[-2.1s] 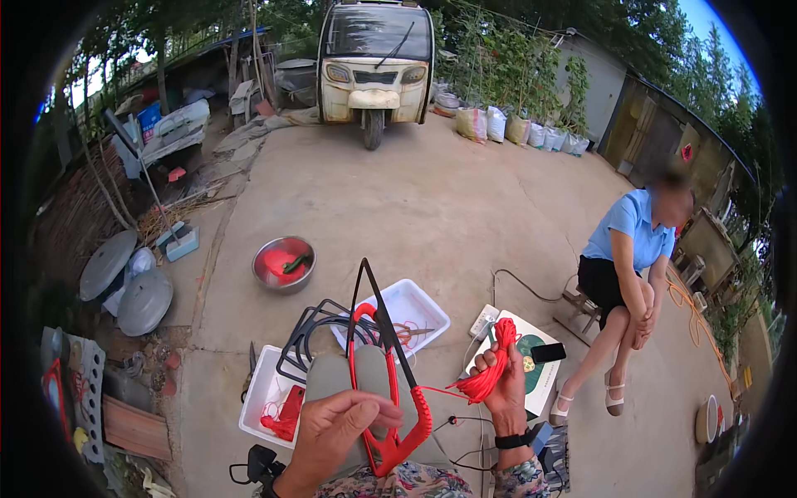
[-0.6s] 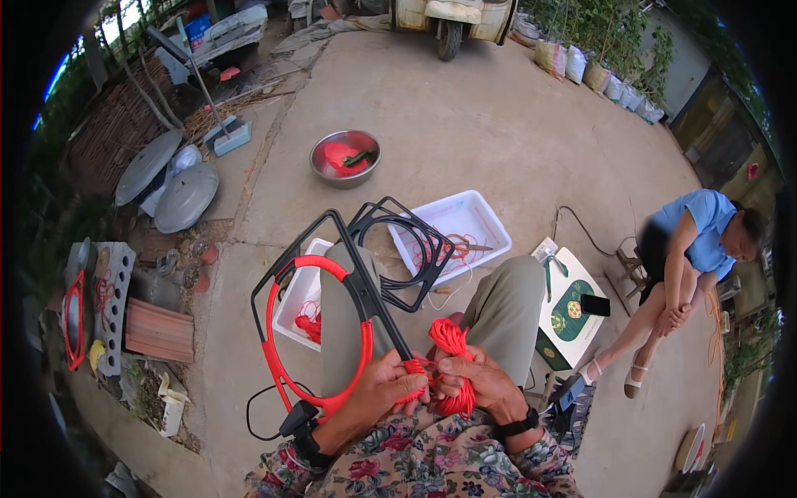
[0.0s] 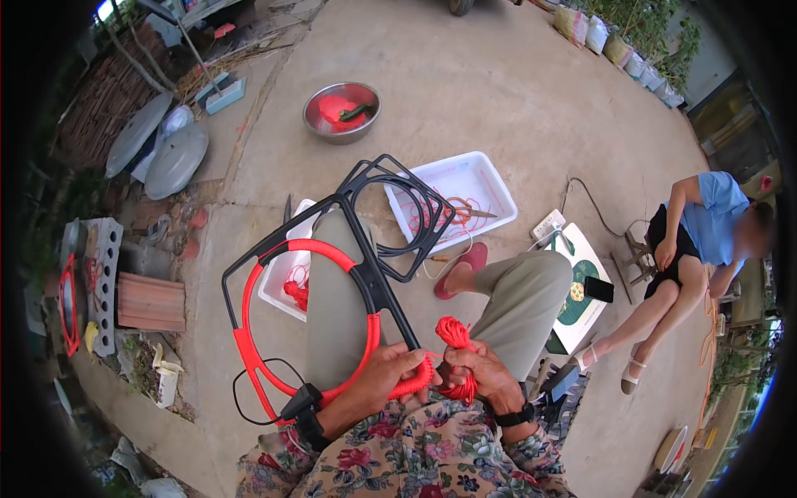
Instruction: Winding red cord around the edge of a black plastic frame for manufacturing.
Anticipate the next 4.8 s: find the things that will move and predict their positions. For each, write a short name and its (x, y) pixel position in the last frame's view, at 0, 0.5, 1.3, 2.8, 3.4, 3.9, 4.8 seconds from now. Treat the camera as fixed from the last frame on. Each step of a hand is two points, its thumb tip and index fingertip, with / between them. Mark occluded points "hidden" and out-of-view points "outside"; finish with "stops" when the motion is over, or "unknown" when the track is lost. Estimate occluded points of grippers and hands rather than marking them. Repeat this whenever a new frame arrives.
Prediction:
black plastic frame partly wrapped in red cord: (316, 317) (317, 320) (312, 320) (320, 314) (315, 312) (348, 298) (371, 303)
bundle of red cord: (461, 359) (496, 328) (622, 273) (418, 326) (370, 328) (448, 309) (604, 319)
left hand: (419, 351)/(431, 357) (417, 352)/(430, 354) (413, 349)/(420, 359) (396, 356)/(398, 345) (389, 364)/(391, 352) (406, 363)/(414, 375) (422, 354)/(428, 369)
right hand: (451, 353)/(450, 358) (489, 326)/(482, 335) (629, 253)/(618, 258) (418, 357)/(406, 344) (406, 350)/(400, 341) (467, 301)/(451, 288) (593, 314)/(592, 311)

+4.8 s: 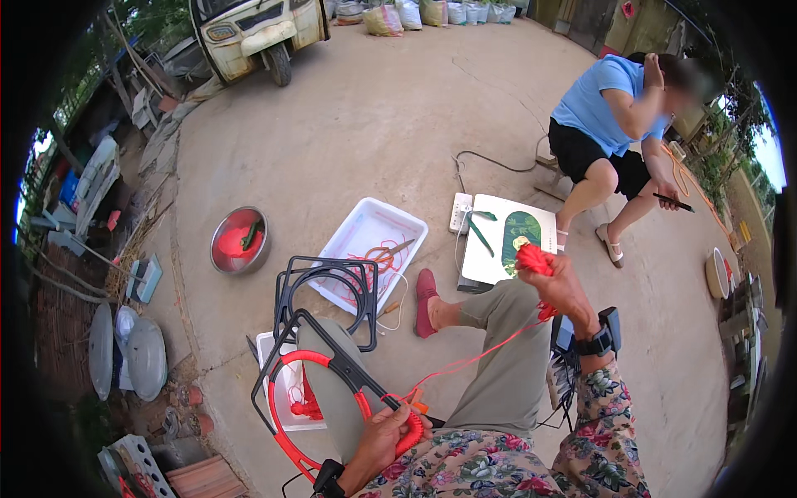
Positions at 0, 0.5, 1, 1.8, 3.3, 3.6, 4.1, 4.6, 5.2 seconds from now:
black plastic frame partly wrapped in red cord: (327, 401) (329, 385) (336, 382) (347, 377) (357, 383) (357, 383) (357, 383) (333, 402) (329, 399)
bundle of red cord: (539, 274) (422, 388) (434, 383) (463, 392) (471, 368) stops
left hand: (405, 406)/(419, 414) (398, 414)/(410, 424) (401, 409)/(413, 418) (411, 420)/(426, 428) (397, 428)/(398, 408) outside outside (397, 419)/(403, 407) (413, 406)/(430, 404)
right hand: (525, 278)/(524, 275) (401, 395)/(419, 403) (415, 378)/(424, 389) (442, 395)/(454, 401) (451, 363)/(464, 374) (451, 367)/(466, 381) (457, 365)/(467, 368) (457, 355)/(465, 358) (455, 367)/(468, 372)

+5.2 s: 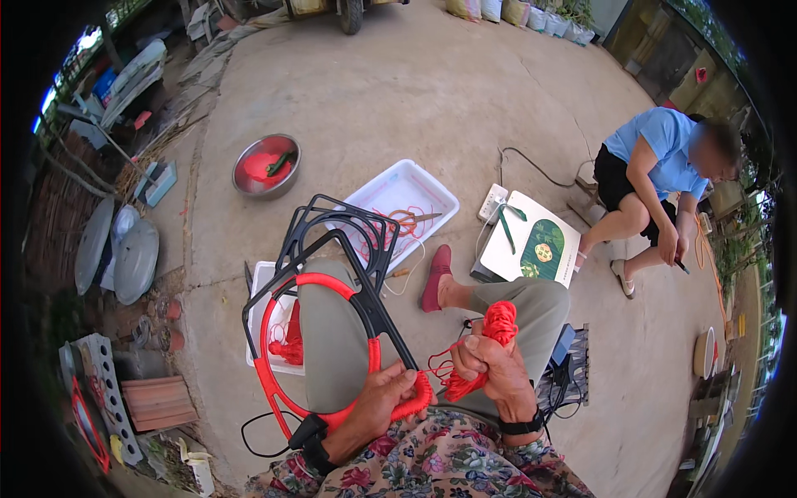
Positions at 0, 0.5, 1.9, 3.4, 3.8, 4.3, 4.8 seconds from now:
bundle of red cord: (487, 346) (437, 298) (395, 351) (426, 332) (382, 375) (375, 375) (383, 382)
left hand: (410, 371)/(425, 373) (404, 383)/(404, 372) (379, 381)/(384, 378) (374, 389)/(372, 379) (387, 390)/(372, 374) (381, 394)/(369, 384) (382, 388)/(374, 381)
right hand: (473, 337)/(483, 345) (441, 319)/(451, 297) (417, 373)/(417, 360) (424, 341)/(425, 325) (404, 382)/(391, 372) (396, 382)/(386, 374) (416, 379)/(406, 361)

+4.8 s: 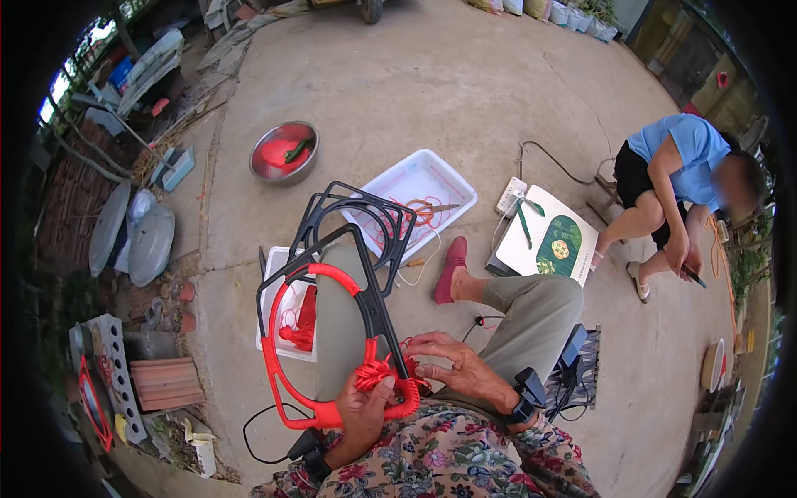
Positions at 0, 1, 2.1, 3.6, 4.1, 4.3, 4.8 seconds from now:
bundle of red cord: (389, 372) (377, 365) (571, 261) (481, 357) (414, 316) (388, 352) (408, 348)
left hand: (387, 379)/(380, 370) (386, 377)/(380, 357) (414, 383)/(409, 363) (407, 379)/(422, 391) (392, 387)/(390, 366) (387, 381)/(382, 361) (385, 380)/(395, 381)
right hand: (422, 372)/(413, 353) (396, 378)/(386, 354) (566, 269)/(572, 252) (461, 372)/(475, 373) (417, 336)/(412, 320) (398, 368)/(382, 353) (429, 373)/(428, 363)

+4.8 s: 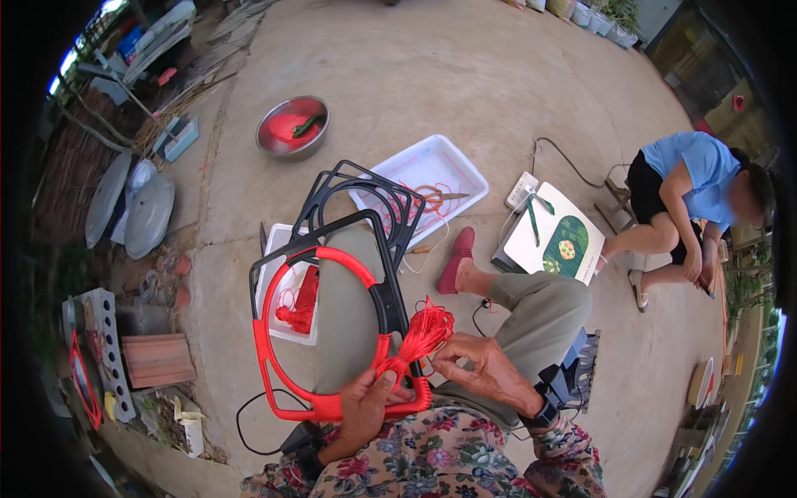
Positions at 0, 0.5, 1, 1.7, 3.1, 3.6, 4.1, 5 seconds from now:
black plastic frame partly wrapped in red cord: (330, 321) (327, 323) (331, 322) (330, 319) (308, 316) (302, 319) (303, 329) (312, 327)
bundle of red cord: (416, 341) (413, 339) (395, 348) (411, 352) (545, 259) (420, 326) (433, 331) (471, 291)
left hand: (391, 373)/(400, 373) (398, 377)/(403, 386) (406, 378)/(413, 379) (416, 379)/(422, 382) (391, 357)/(404, 358) (378, 358)/(391, 354) (405, 369)/(405, 352) (402, 359)/(414, 362)
right hand: (438, 369)/(438, 359) (417, 378)/(403, 364) (436, 359)/(434, 354) (438, 368)/(430, 347) (533, 272)/(531, 262) (406, 339)/(396, 336) (423, 347)/(435, 344) (462, 301)/(468, 292)

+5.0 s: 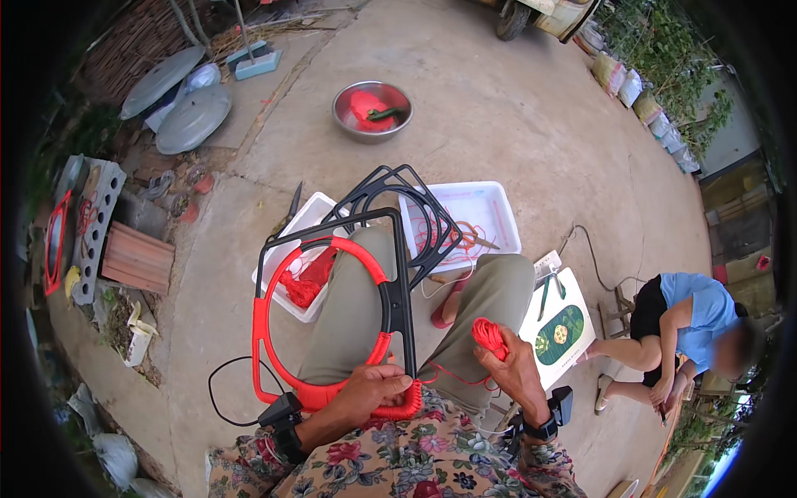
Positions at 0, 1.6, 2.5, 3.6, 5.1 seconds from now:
bundle of red cord: (492, 342) (436, 360) (448, 371) (486, 344) (385, 323)
left hand: (405, 377)/(413, 383) (405, 303)/(400, 312) (390, 312)/(387, 313) (398, 377)/(397, 364) (391, 374)/(396, 376)
right hand: (481, 348)/(487, 342) (418, 365)/(411, 368) (428, 378)/(437, 385) (467, 361)/(465, 355) (416, 365)/(408, 356)

